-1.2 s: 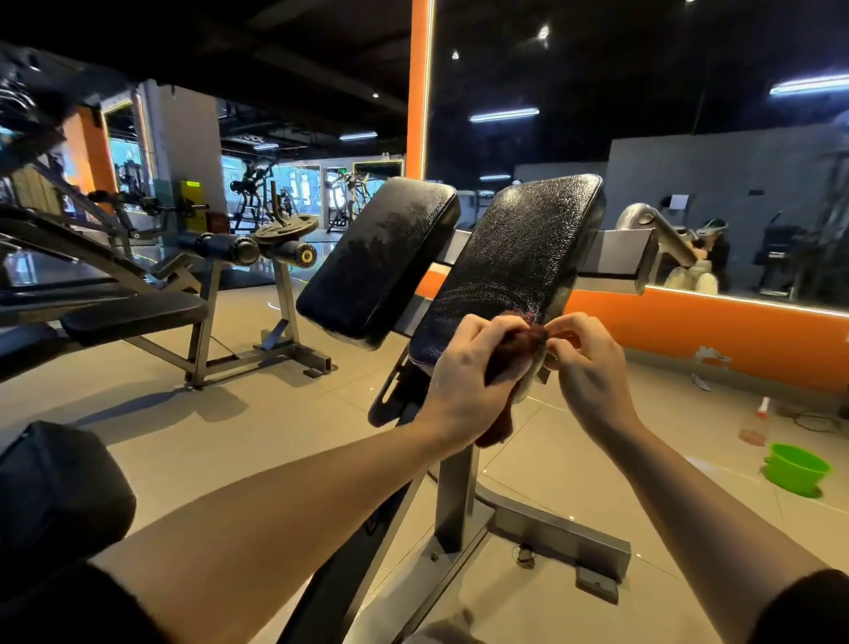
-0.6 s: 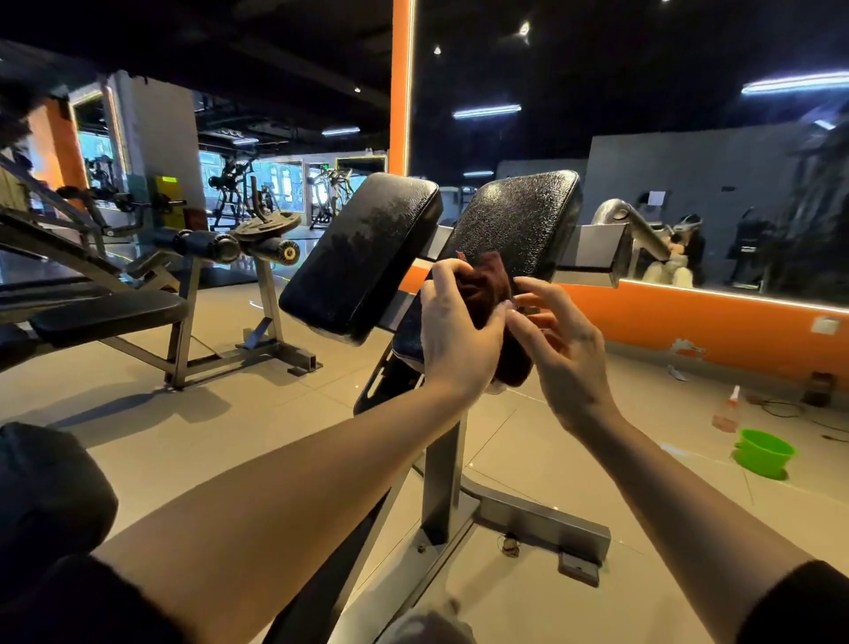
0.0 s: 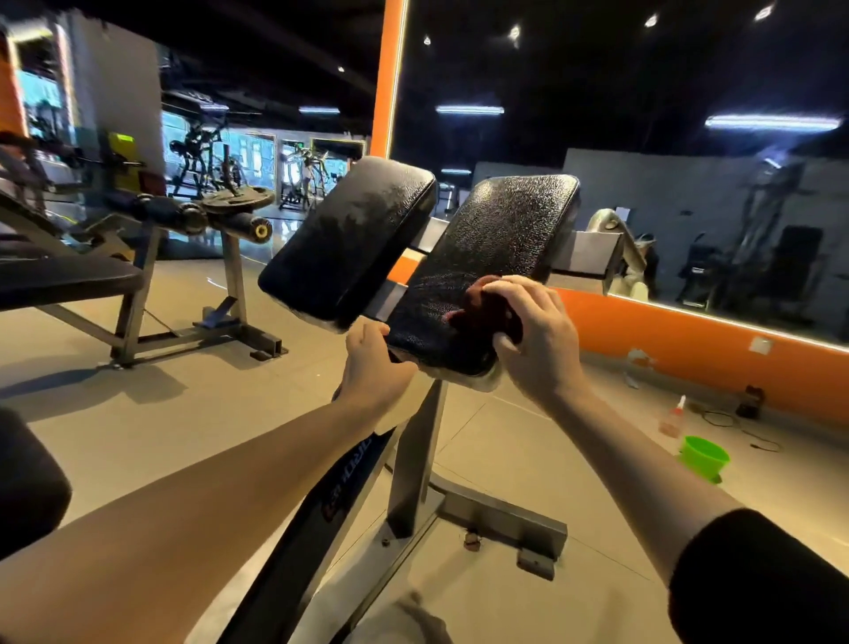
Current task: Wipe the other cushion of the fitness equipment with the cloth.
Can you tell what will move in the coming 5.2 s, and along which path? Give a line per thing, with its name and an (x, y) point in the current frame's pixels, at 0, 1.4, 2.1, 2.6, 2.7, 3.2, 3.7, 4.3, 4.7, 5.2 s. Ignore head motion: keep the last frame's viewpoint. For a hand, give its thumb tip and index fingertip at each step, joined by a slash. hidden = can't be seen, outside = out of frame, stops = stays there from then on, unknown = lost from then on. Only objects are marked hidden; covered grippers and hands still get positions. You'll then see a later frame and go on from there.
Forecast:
dark reddish-brown cloth: (483, 311) (384, 400) (377, 328) (469, 300) (464, 323) (633, 378) (715, 471) (709, 505) (712, 450) (711, 461)
left hand: (415, 365)/(394, 329) (368, 323)/(383, 337) (348, 308)/(378, 324) (391, 313)/(409, 325) (403, 306)/(418, 327) (633, 322)/(605, 311) (691, 439)/(692, 421) (669, 382)/(681, 391) (702, 418)/(703, 400) (667, 399)/(686, 391)
right hand: (494, 336)/(489, 290) (387, 415)/(367, 390) (390, 342)/(376, 310) (490, 314)/(475, 291) (479, 342)/(473, 321) (620, 369)/(635, 347) (749, 441)/(719, 431) (761, 397)/(787, 437) (766, 403)/(729, 408) (713, 434)/(716, 431)

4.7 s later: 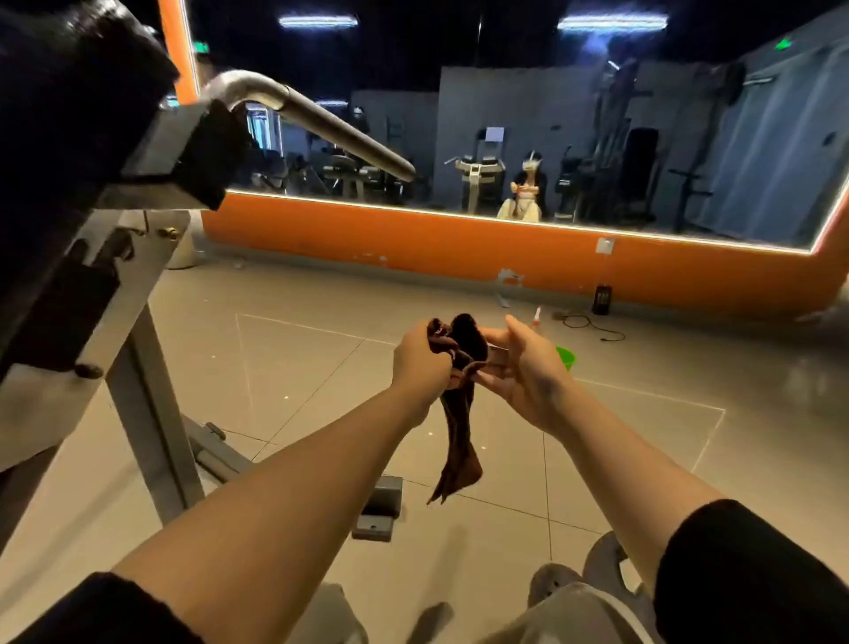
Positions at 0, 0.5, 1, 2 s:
dark reddish-brown cloth: (458, 392) (484, 396) (507, 348) (574, 258)
left hand: (444, 357)/(449, 333) (437, 333)/(453, 321) (504, 353)/(505, 331) (572, 254)/(564, 258)
right hand: (499, 325)/(463, 339) (493, 361)/(492, 359) (513, 322)/(510, 318) (577, 259)/(584, 257)

